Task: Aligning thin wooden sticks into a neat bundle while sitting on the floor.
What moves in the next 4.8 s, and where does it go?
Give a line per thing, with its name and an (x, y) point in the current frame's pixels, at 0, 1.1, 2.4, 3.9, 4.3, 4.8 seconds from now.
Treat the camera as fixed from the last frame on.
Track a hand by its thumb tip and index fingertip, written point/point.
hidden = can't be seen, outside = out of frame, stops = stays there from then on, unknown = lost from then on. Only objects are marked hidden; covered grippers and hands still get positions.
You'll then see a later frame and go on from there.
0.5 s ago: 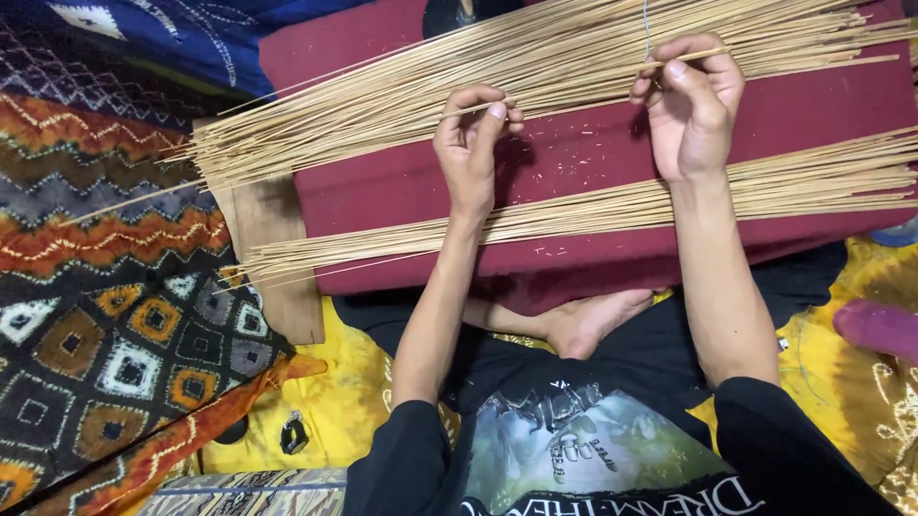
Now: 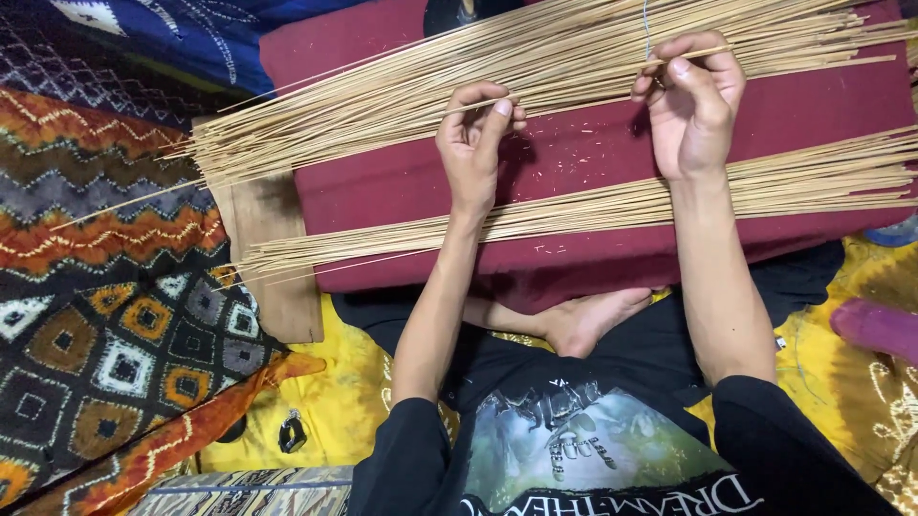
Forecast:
thin wooden stick: (392, 128) (385, 115) (377, 128) (433, 119) stops
left hand: (506, 107)/(501, 91) (485, 99)/(486, 86) (502, 108)/(501, 93) (499, 108)/(497, 95) (503, 112)/(502, 98) (505, 114)/(503, 97)
right hand: (677, 61)/(678, 49) (708, 42)/(677, 40) (642, 74)/(643, 59) (676, 59)/(680, 49) (655, 68)/(658, 58) (652, 74)/(652, 62)

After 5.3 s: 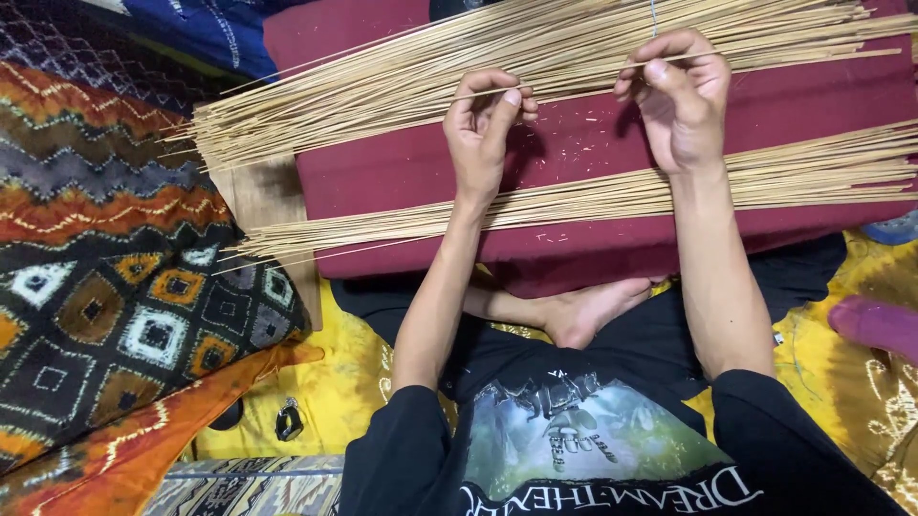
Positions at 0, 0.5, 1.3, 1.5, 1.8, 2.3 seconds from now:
left hand: (516, 96)/(512, 80) (507, 90)/(505, 75) (495, 83)/(495, 74) (527, 93)/(525, 79) (524, 93)/(522, 79) (507, 95)/(510, 89)
right hand: (650, 68)/(652, 51) (656, 64)/(659, 47) (680, 50)/(683, 39) (639, 72)/(641, 57) (639, 73)/(640, 61) (655, 68)/(656, 57)

